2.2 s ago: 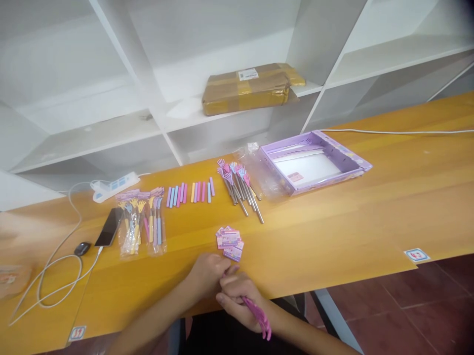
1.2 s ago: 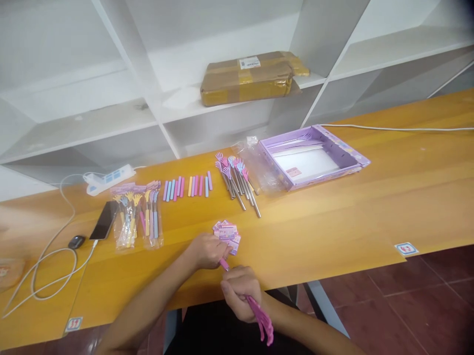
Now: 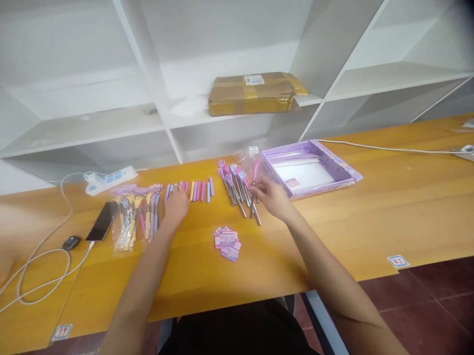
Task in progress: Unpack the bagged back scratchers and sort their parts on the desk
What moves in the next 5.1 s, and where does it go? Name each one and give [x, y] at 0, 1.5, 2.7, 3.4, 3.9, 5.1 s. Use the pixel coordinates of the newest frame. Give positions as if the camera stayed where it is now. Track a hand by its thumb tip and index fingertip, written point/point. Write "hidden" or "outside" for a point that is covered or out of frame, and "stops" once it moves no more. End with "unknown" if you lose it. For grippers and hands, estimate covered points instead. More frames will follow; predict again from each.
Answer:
yellow back scratcher: [147, 211] hidden [210, 249] [206, 252] [205, 251] [204, 245]
yellow handle grip: [147, 228] hidden [197, 270] [187, 270] [186, 268] [195, 264]
clear plastic bag: [147, 219] hidden [204, 262] [198, 261] [198, 260] [227, 197]
pink and purple label card: hidden [141, 191] [228, 219] [226, 228] [227, 227] [227, 234]
right hand: [247, 186]/[250, 190] [263, 197]/[259, 199] [231, 224]/[230, 214] [232, 228]/[227, 220] [234, 225]/[235, 228] [239, 181]/[238, 190]

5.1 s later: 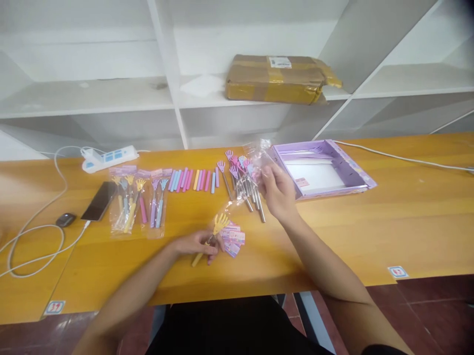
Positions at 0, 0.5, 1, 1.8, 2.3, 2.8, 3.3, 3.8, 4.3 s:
yellow back scratcher: [210, 239] [208, 234] [208, 233] [241, 242] [240, 242] [238, 246] [240, 241] [273, 216] [254, 172]
yellow handle grip: [199, 257] [192, 254] [195, 252] hidden hidden hidden [214, 236] [197, 220] [201, 220]
clear plastic bag: [245, 190] [272, 126] [270, 166] [270, 166] [270, 166] [270, 166] [270, 166] [270, 166] hidden
left hand: [218, 252]/[222, 252] [215, 235]/[217, 247] [215, 230]/[211, 239] [226, 244]/[226, 244] [222, 242]/[216, 243] [222, 245]/[214, 245] [217, 239]/[205, 240] [199, 220]/[191, 228] [203, 220]/[195, 229]
right hand: [257, 173]/[252, 183] [276, 146]/[276, 142] [259, 176]/[259, 181] [226, 239]/[240, 241] [224, 238]/[234, 254] unknown

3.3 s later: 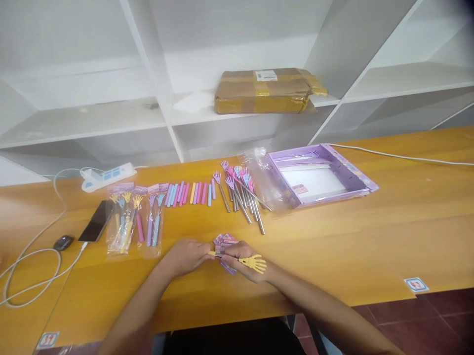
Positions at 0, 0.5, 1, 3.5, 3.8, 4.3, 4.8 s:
yellow back scratcher: [238, 258] [268, 231] [250, 183] [240, 190] stops
yellow handle grip: [212, 253] [194, 236] [198, 236] hidden hidden hidden hidden
purple back scratcher: [151, 213] [151, 213] [151, 213] [151, 213] [151, 214] [184, 245] [212, 266]
purple handle grip: [150, 233] [150, 233] [150, 233] [150, 233] [149, 241] [175, 269] [191, 287]
clear plastic bag: [150, 222] [150, 222] [150, 222] [150, 222] [150, 225] [182, 253] [203, 275]
pink and purple label card: [153, 188] [153, 188] [153, 188] [153, 188] [153, 190] [199, 208] [235, 237]
left hand: [214, 257]/[203, 258] [195, 236]/[188, 245] [200, 237]/[193, 246] [161, 201]/[154, 195] [157, 207]/[145, 201] [186, 237]/[190, 212] [221, 265]/[224, 250]

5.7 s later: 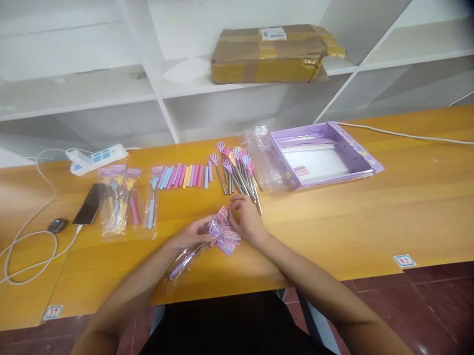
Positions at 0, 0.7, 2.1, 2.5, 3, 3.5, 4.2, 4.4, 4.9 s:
purple back scratcher: [200, 244] [200, 244] [214, 236] [219, 232] [221, 232] [240, 250] [248, 245] [354, 235] [255, 163]
purple handle grip: [180, 267] [176, 265] [200, 248] [206, 243] [202, 245] [219, 248] [210, 241] [163, 204] [193, 170]
clear plastic bag: [193, 252] [191, 254] hidden [259, 184] [272, 164] [268, 164] [268, 164] [268, 164] hidden
pink and purple label card: [221, 215] [225, 217] [220, 224] [220, 224] [220, 224] [220, 224] hidden hidden hidden
left hand: [216, 238]/[225, 218] [214, 239]/[224, 220] [211, 257]/[214, 257] [212, 253]/[215, 253] [212, 242]/[218, 246] [220, 250]/[224, 245] [203, 243]/[199, 246] [163, 212]/[165, 216] [194, 178]/[191, 172]

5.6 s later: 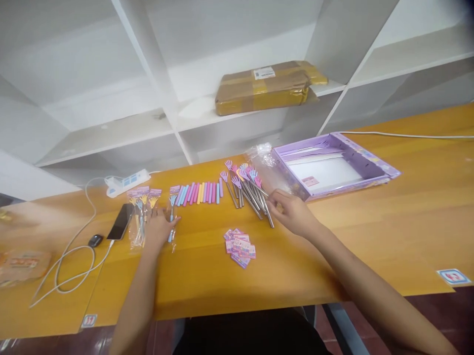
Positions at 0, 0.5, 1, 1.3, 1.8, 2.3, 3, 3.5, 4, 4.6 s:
blue back scratcher: [172, 212] [225, 251] [221, 269] [222, 265] [217, 262] [216, 268] [235, 248] [236, 243] [236, 243] [258, 265]
blue handle grip: [171, 234] [185, 257] [207, 295] [209, 290] [205, 287] [205, 295] [232, 261] [230, 256] [229, 256] hidden
clear plastic bag: [172, 221] [227, 249] [216, 278] [217, 274] [213, 271] [214, 274] [235, 238] [297, 123] [283, 164] [265, 176]
pink and purple label card: [175, 189] [253, 221] [242, 233] [240, 233] [253, 216] [245, 237] hidden hidden hidden hidden
left hand: [174, 217]/[163, 210] [219, 259]/[226, 245] [240, 244]/[245, 235] [238, 243]/[241, 233] [233, 239]/[234, 235] [229, 236]/[232, 237] [235, 276]/[243, 273] [237, 267]/[242, 269] [235, 264]/[243, 270] [248, 265]/[248, 268]
right hand: [268, 201]/[273, 209] [254, 230]/[251, 212] [239, 232]/[238, 212] [249, 223]/[245, 224] [253, 214]/[253, 220] [245, 220]/[246, 228] [251, 201]/[244, 205] [277, 147]/[280, 146] [266, 153]/[275, 142] [241, 260]/[243, 274]

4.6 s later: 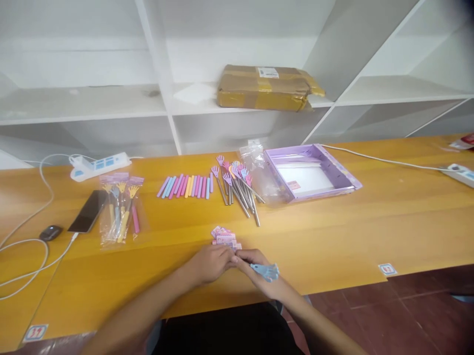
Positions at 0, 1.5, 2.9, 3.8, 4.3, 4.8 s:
blue back scratcher: [249, 263] [258, 181] [246, 190] stops
blue handle grip: hidden [145, 186] [158, 190] [169, 191] stops
yellow back scratcher: [130, 205] [130, 205] [130, 205] [133, 204] [196, 267] [192, 271]
clear plastic bag: [127, 213] [127, 213] [127, 213] [131, 215] [192, 277] [185, 280]
pink and purple label card: [136, 180] [136, 180] [136, 180] [135, 180] [214, 219] [217, 231]
left hand: [237, 263]/[235, 266] [153, 192]/[146, 179] [162, 190]/[164, 185] [140, 192]/[130, 186] [213, 239]/[215, 231] [211, 247]/[214, 233]
right hand: [233, 258]/[233, 272] [255, 182]/[263, 190] [245, 195]/[241, 196] [242, 199]/[240, 203] [217, 226]/[225, 218] [231, 226]/[222, 229]

